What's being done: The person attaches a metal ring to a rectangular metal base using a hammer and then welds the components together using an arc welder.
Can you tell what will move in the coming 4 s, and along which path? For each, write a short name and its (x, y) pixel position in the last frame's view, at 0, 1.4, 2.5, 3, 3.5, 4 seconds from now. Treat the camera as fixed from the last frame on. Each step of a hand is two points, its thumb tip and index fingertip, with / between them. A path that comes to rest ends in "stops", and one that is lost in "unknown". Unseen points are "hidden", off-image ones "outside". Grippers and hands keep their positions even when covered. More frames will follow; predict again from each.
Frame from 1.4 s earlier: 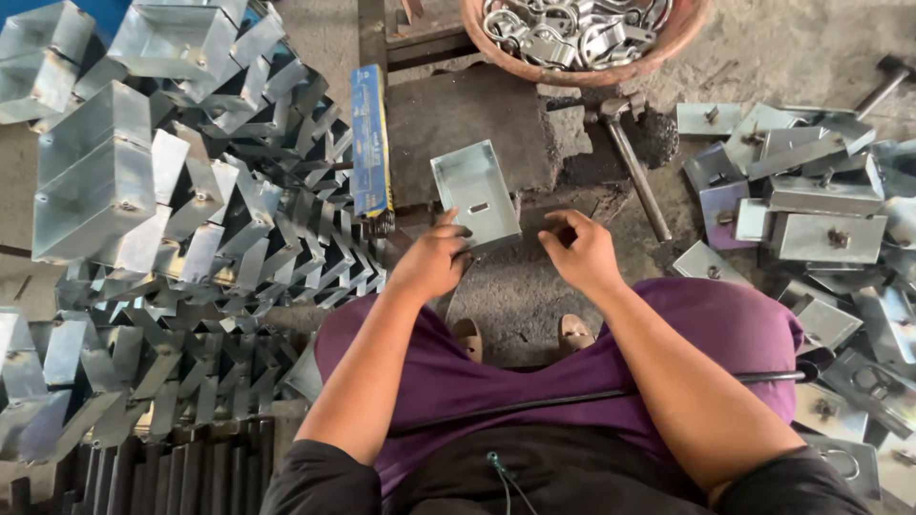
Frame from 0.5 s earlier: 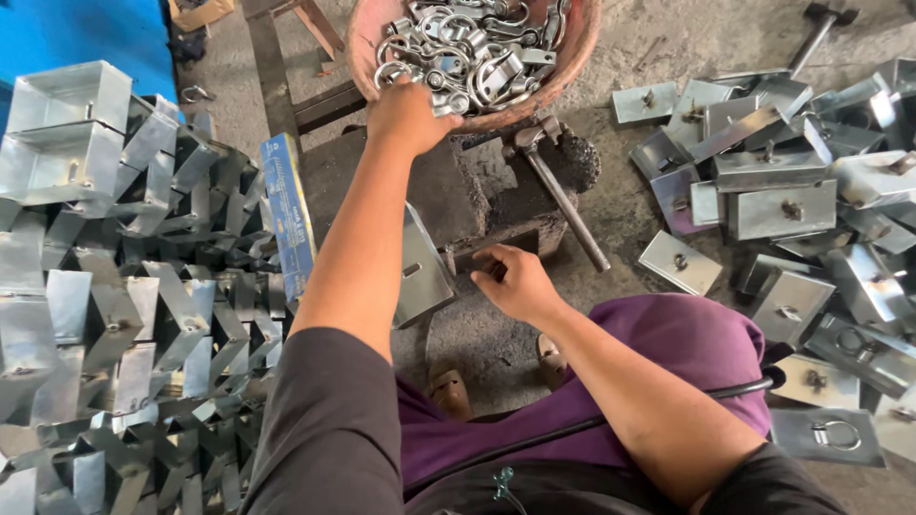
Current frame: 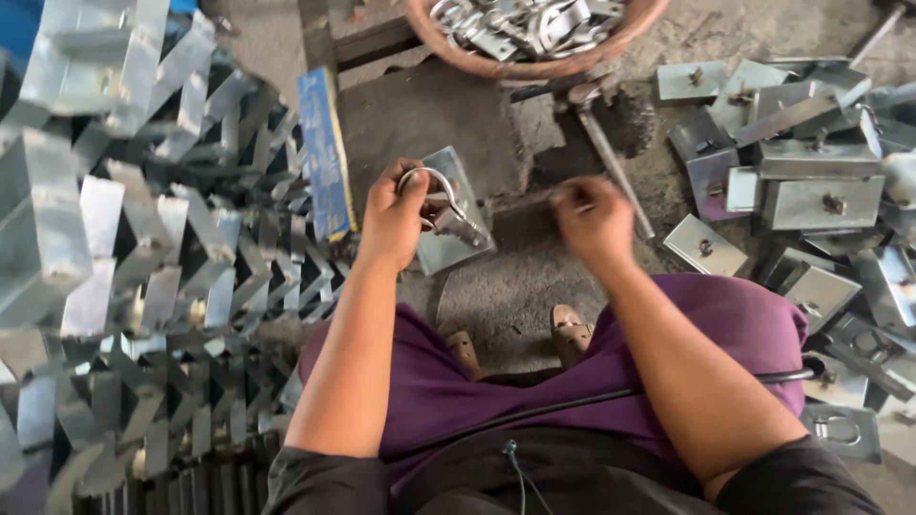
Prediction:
metal ring with hinge tab: (437, 203) (448, 185) (412, 163) (418, 152) (422, 143) (425, 144)
steel-handled hammer: (608, 157) (459, 256) (585, 160) (572, 170) stops
welding electrode holder with cable: (811, 369) hidden hidden hidden (881, 316) (612, 210)
left hand: (425, 174)/(429, 177) (445, 164)/(444, 151) (447, 237)/(430, 213) (421, 145)/(415, 143) (423, 137)/(414, 131) (416, 142)/(413, 135)
right hand: (562, 197)/(569, 186) (546, 278)/(556, 275) (629, 193)/(639, 162) (844, 291)/(893, 298) (906, 286)/outside (647, 168)/(675, 146)

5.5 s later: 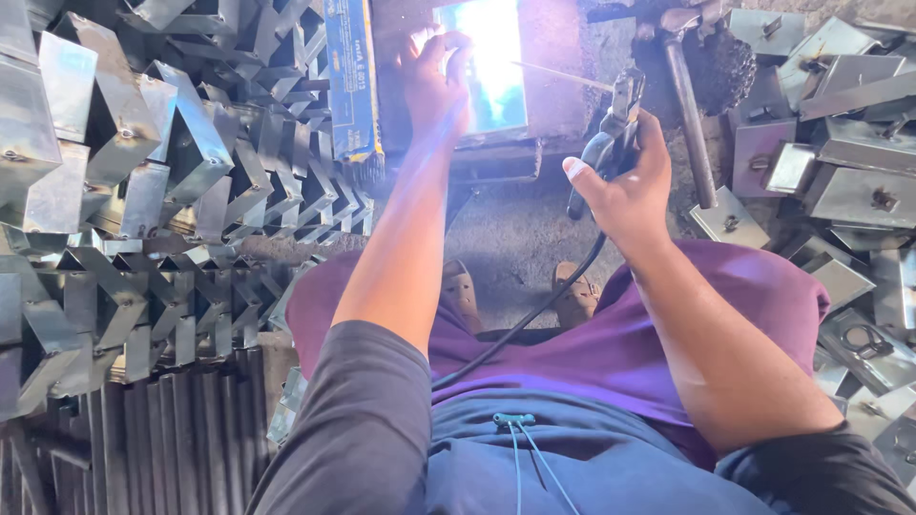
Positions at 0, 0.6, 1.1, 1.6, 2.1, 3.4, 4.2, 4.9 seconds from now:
slotted rectangular metal box: (487, 69) (487, 69) (487, 69) (487, 69) (487, 69) (446, 66) (481, 108) (483, 95)
metal ring with hinge tab: hidden hidden hidden hidden (473, 60) (444, 99) (484, 106) hidden
welding electrode holder with cable: (610, 136) (607, 136) (605, 139) (603, 135) (661, 119) (686, 131) (663, 153) (617, 144)
left hand: (467, 54)/(466, 46) (466, 53)/(465, 45) (466, 52)/(465, 45) (460, 53)/(461, 40) (439, 48)/(431, 33) (396, 144)/(491, 132) (429, 175)/(409, 76) (424, 159)/(405, 69)
right hand: (573, 161)/(610, 121) (569, 162)/(606, 125) (566, 163)/(605, 122) (566, 159)/(601, 122) (630, 118)/(657, 95) (671, 113)/(690, 103) (636, 143)/(664, 126) (585, 166)/(613, 132)

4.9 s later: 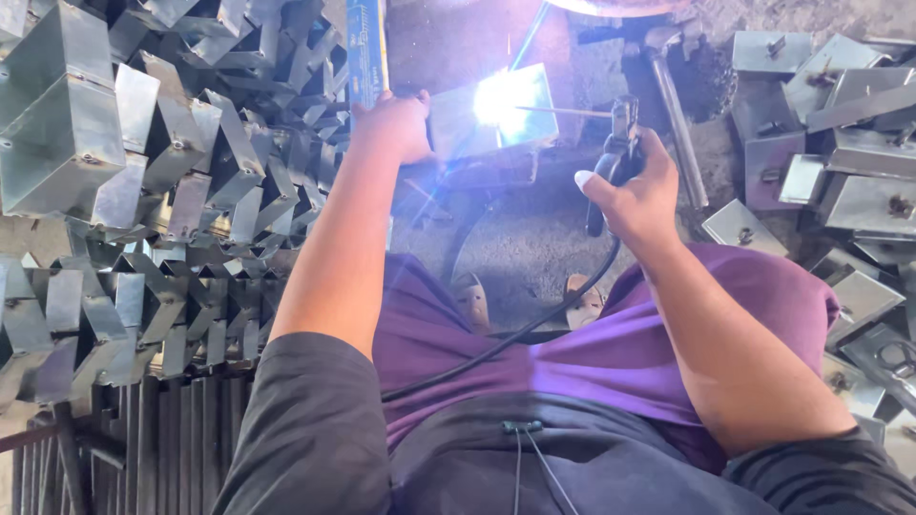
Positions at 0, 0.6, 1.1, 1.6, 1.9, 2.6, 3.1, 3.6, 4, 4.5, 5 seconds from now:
welding electrode holder with cable: (615, 154) (612, 157) (617, 156) (618, 155) (617, 156) (562, 194) (478, 222) (488, 212) stops
left hand: (438, 173)/(422, 93) (438, 177)/(421, 89) (437, 169)/(423, 85) (438, 170)/(423, 85) (438, 171)/(423, 85) (546, 266)/(527, 241) (554, 244)/(553, 231) (551, 243)/(550, 230) (551, 246)/(551, 230) stops
right hand: (585, 175)/(612, 144) (582, 174)/(608, 152) (588, 174)/(611, 150) (589, 173)/(612, 148) (589, 174)/(611, 149) (534, 223)/(571, 147) (473, 241)/(474, 187) (479, 232)/(482, 178) stops

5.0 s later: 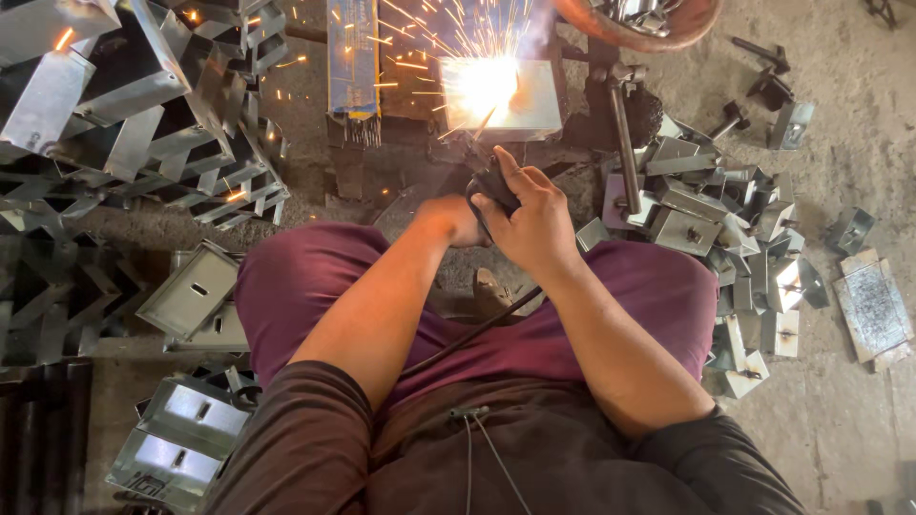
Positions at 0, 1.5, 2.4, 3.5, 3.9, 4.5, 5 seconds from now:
slotted rectangular metal box: (501, 97) (460, 79) (675, 257) stops
metal ring with hinge tab: hidden (466, 95) (678, 257) stops
welding electrode holder with cable: (494, 183) (640, 340) (713, 325) hidden hidden (707, 339) (707, 339)
slotted rectangular metal box: (50, 20) hidden hidden outside (503, 110) (486, 140) (484, 128)
left hand: (494, 240)/(484, 223) (506, 143)/(560, 72) (517, 154)/(515, 127) outside (454, 109)/(443, 103) (502, 166)/(493, 146) (604, 51)/(575, 36)
right hand: (477, 201)/(497, 146) (648, 335)/(634, 337) (703, 302)/(691, 310) (534, 180)/(532, 178) (526, 178)/(524, 178) (498, 190)/(500, 173) (499, 187)/(496, 179)

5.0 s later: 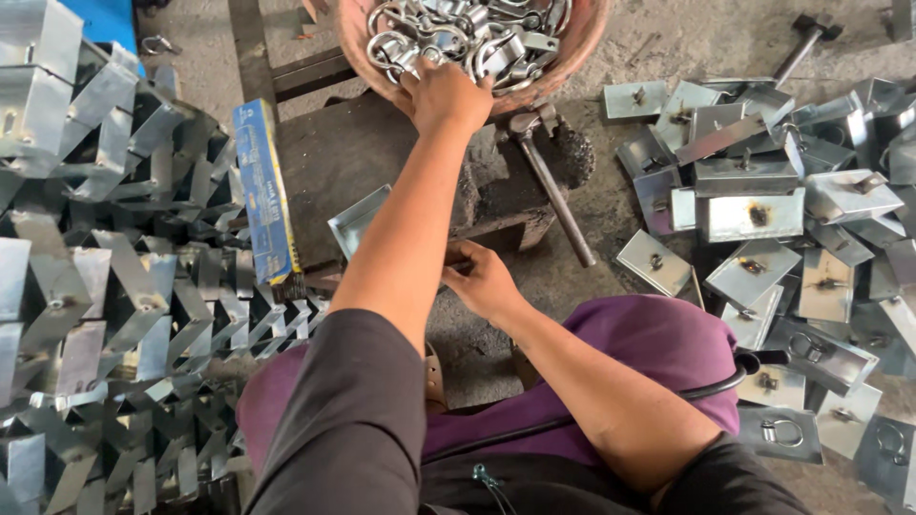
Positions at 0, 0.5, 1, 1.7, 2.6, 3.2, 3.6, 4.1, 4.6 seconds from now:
steel-handled hammer: (551, 186) (551, 186) (516, 137) (446, 172) (299, 312) (373, 230) (428, 217) (358, 269) (358, 269)
welding electrode holder with cable: (766, 359) (766, 359) (766, 359) (766, 359) (766, 359) (766, 359) (766, 359) (766, 359) (764, 337)
slotted rectangular metal box: (364, 229) (364, 229) (364, 229) (364, 229) (364, 229) (342, 185) (350, 181) stops
metal ring with hinge tab: hidden (419, 122) (355, 202) (378, 202) (386, 197) (356, 185) (333, 188) (335, 177) (338, 174)
left hand: (485, 79)/(454, 80) (383, 113)/(397, 108) (336, 189)/(332, 189) (353, 186)/(342, 184) (358, 184)/(349, 176) (312, 190)/(299, 202) (373, 244)/(355, 223) (339, 171)/(332, 167) (335, 172)/(324, 167)
right hand: (436, 269)/(436, 258) (476, 217)/(507, 175) (521, 181)/(544, 139) (504, 207)/(512, 197) (469, 294)/(480, 277) (543, 206)/(544, 173) (548, 199)/(551, 165) (711, 234)/(744, 208) (769, 290)/(762, 287)

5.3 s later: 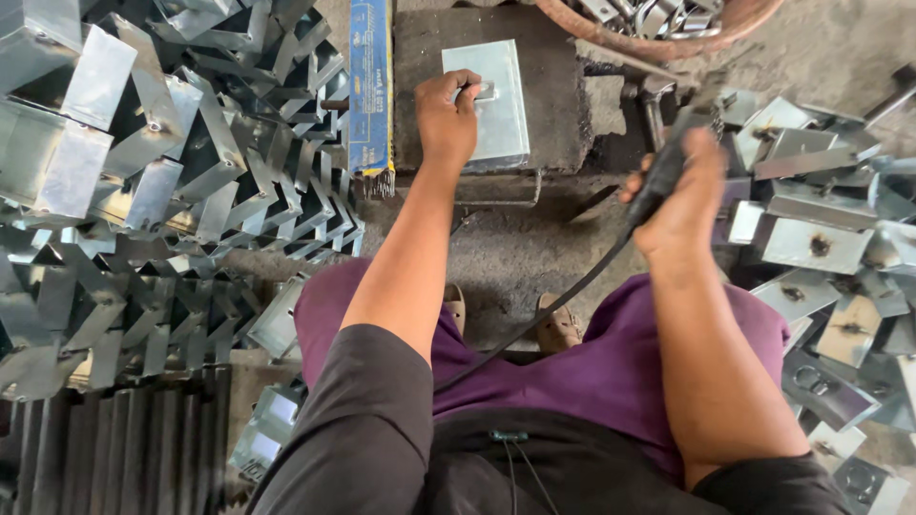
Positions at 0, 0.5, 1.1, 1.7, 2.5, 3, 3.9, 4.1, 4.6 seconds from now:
welding electrode holder with cable: (668, 164) (604, 156) (601, 157) (606, 159) (606, 162) (624, 152) (694, 185) (816, 154) (700, 163)
slotted rectangular metal box: (488, 102) (488, 102) (488, 102) (488, 102) (488, 102) (488, 102) (466, 86) (468, 93) (495, 97)
metal ring with hinge tab: (482, 92) (483, 92) (484, 92) hidden hidden (491, 95) (440, 76) (474, 71) (468, 76)
left hand: (474, 90)/(474, 82) (476, 92)/(476, 85) (477, 91)/(474, 85) (476, 88)/(480, 79) (474, 91)/(475, 76) (475, 90)/(473, 83) (467, 128)/(424, 111) (405, 147)/(461, 138) (447, 146)/(457, 124)
right hand: (704, 139)/(670, 133) (559, 184)/(599, 155) (555, 182)/(595, 157) (561, 184)/(595, 152) (554, 179)/(603, 146) (573, 170)/(615, 149) (698, 146)/(717, 137) (786, 130)/(821, 116) (672, 152)/(700, 130)

